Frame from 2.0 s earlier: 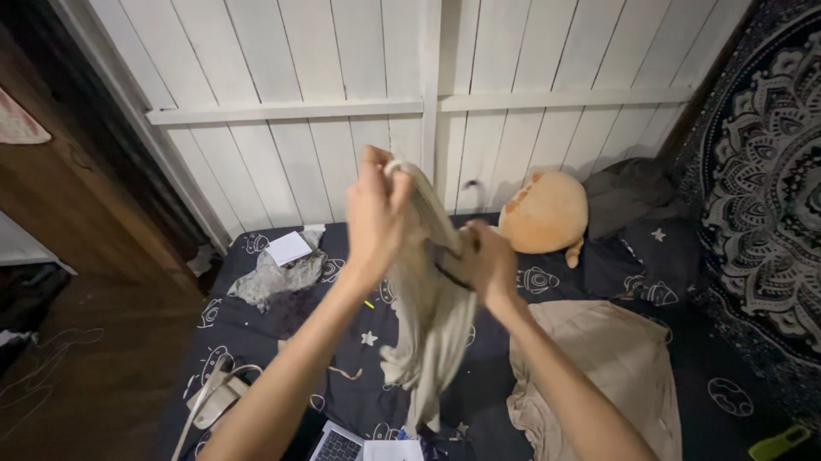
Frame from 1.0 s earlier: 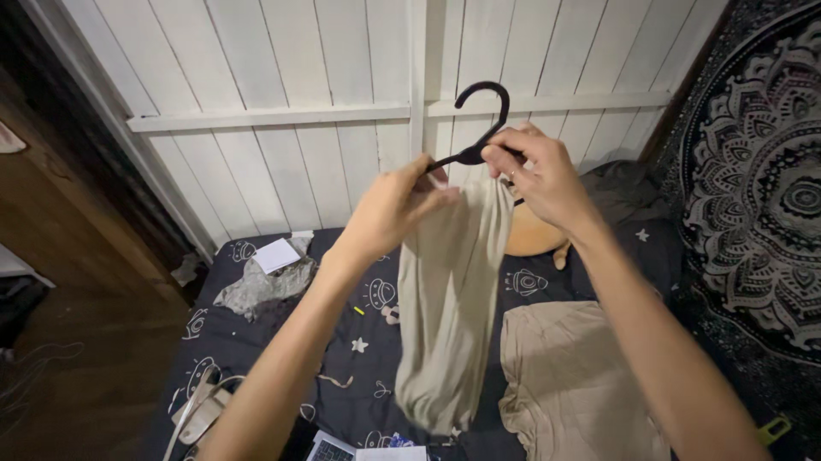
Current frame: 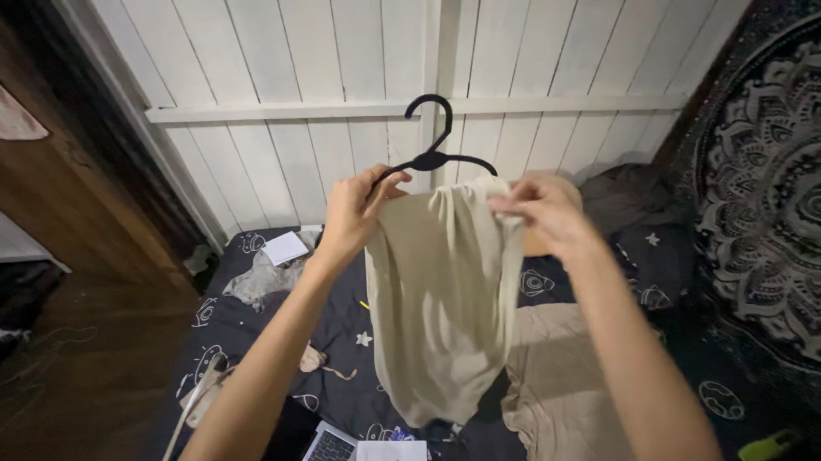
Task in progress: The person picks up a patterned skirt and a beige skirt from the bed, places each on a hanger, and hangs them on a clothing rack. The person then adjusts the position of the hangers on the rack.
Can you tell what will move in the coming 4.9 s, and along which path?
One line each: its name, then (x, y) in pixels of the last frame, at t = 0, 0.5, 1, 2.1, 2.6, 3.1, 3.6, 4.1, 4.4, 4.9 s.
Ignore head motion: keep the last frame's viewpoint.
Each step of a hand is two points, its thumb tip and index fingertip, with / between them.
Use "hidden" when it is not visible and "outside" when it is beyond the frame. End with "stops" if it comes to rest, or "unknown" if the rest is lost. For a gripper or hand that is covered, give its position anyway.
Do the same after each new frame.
cream skirt: (443, 301) (429, 306) (315, 382) outside hidden outside outside hidden hidden hidden
black plastic hanger: (430, 161) (418, 179) (216, 240) hidden hidden hidden hidden hidden hidden hidden
left hand: (398, 175)/(405, 178) (393, 192)/(374, 168) (219, 301)/(218, 275) unknown
right hand: (496, 204)/(507, 195) (449, 165)/(434, 168) (248, 214)/(217, 176) outside unknown

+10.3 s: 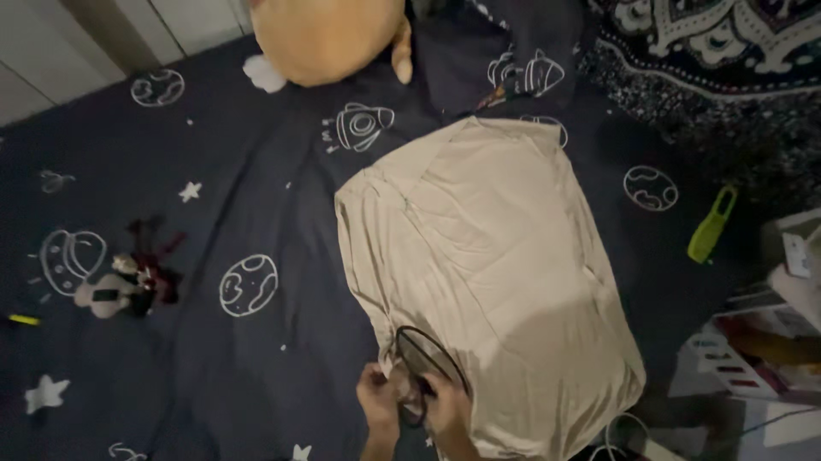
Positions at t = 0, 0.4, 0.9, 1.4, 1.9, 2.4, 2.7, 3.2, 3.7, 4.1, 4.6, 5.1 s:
beige skirt: (488, 282) (478, 263) (353, 202) (386, 291) (366, 291) (379, 374) (351, 432) (378, 419) (367, 363) (411, 3) (411, 320) (212, 427)
black plastic hanger: (427, 371) (497, 272) hidden (745, 18) hidden (337, 391) outside (289, 433) (279, 426) (270, 403) (107, 330) outside
left hand: (398, 362)/(392, 367) (393, 278)/(376, 263) unknown
right hand: (429, 389)/(423, 370) (494, 291)/(499, 292) unknown

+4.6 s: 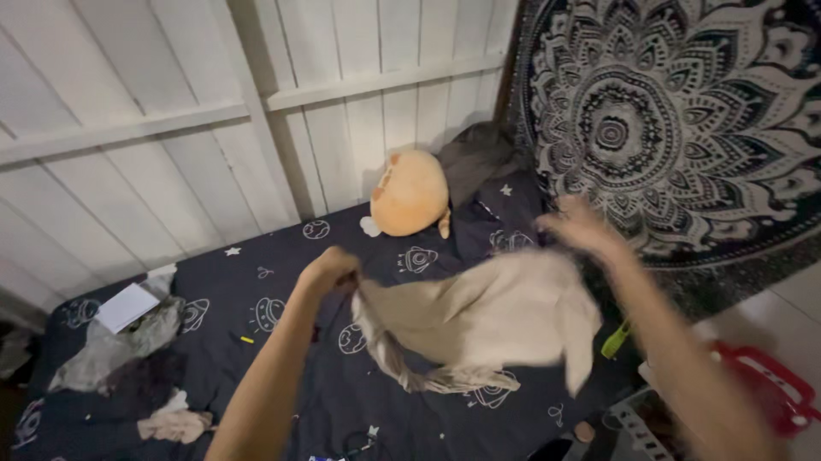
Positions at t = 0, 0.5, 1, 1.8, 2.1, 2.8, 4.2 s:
beige skirt: (481, 318) (408, 317) (438, 238) (445, 262) (448, 283) (449, 313) (441, 288)
black plastic hanger: (353, 279) (437, 210) (483, 65) (481, 67) (471, 119) (468, 148) (478, 130)
left hand: (357, 272)/(355, 276) (388, 199)/(390, 204) (385, 115)/(388, 129) (420, 184)/(444, 141) (427, 160)/(432, 165) (418, 197)/(419, 185) (460, 195)/(473, 144)
right hand: (537, 222)/(552, 218) (443, 217)/(444, 221) (495, 69)/(495, 74) (493, 71)/(495, 88) (482, 116)/(491, 139) (485, 151)/(479, 155) (487, 128)/(481, 128)

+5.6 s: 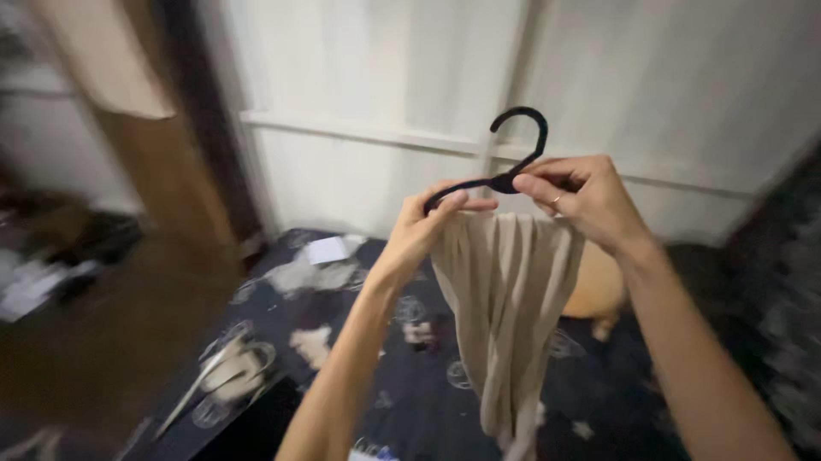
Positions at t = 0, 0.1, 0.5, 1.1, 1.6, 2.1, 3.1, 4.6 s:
beige skirt: (507, 307) (480, 313) outside hidden hidden outside outside outside
black plastic hanger: (505, 183) (456, 196) outside hidden hidden outside outside outside
left hand: (463, 195)/(479, 185) (407, 216)/(428, 206) outside unknown
right hand: (521, 183)/(516, 186) (471, 191)/(467, 190) outside unknown

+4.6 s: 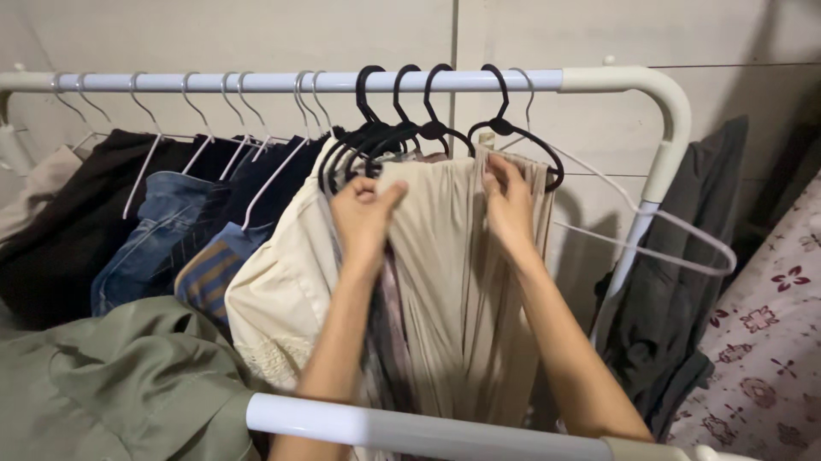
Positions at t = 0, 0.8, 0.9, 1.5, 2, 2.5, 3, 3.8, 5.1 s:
cream skirt: (430, 275) (436, 281) (440, 284) (452, 287) (449, 295) (443, 287) (446, 293) (440, 302) (463, 298)
beige skirt: (511, 295) (536, 290) (536, 290) (536, 290) (521, 280) (513, 274) stops
black plastic hanger: (502, 127) (519, 132) (519, 132) (519, 132) (536, 130) stops
left hand: (400, 181)/(391, 189) (384, 164)/(365, 158) (383, 161)/(357, 134) (392, 151)/(391, 131) (439, 170)/(441, 158) (431, 153)/(436, 145) (445, 168)/(436, 161) (417, 198)/(403, 199) (438, 193)/(438, 187)
right hand: (487, 175)/(490, 156) (520, 177)/(501, 186) (515, 192)/(497, 199) (478, 164)/(478, 180) (487, 156)/(492, 153) (501, 154)/(502, 154) (487, 160)/(495, 142) (428, 171)/(430, 163) (464, 149)/(465, 165)

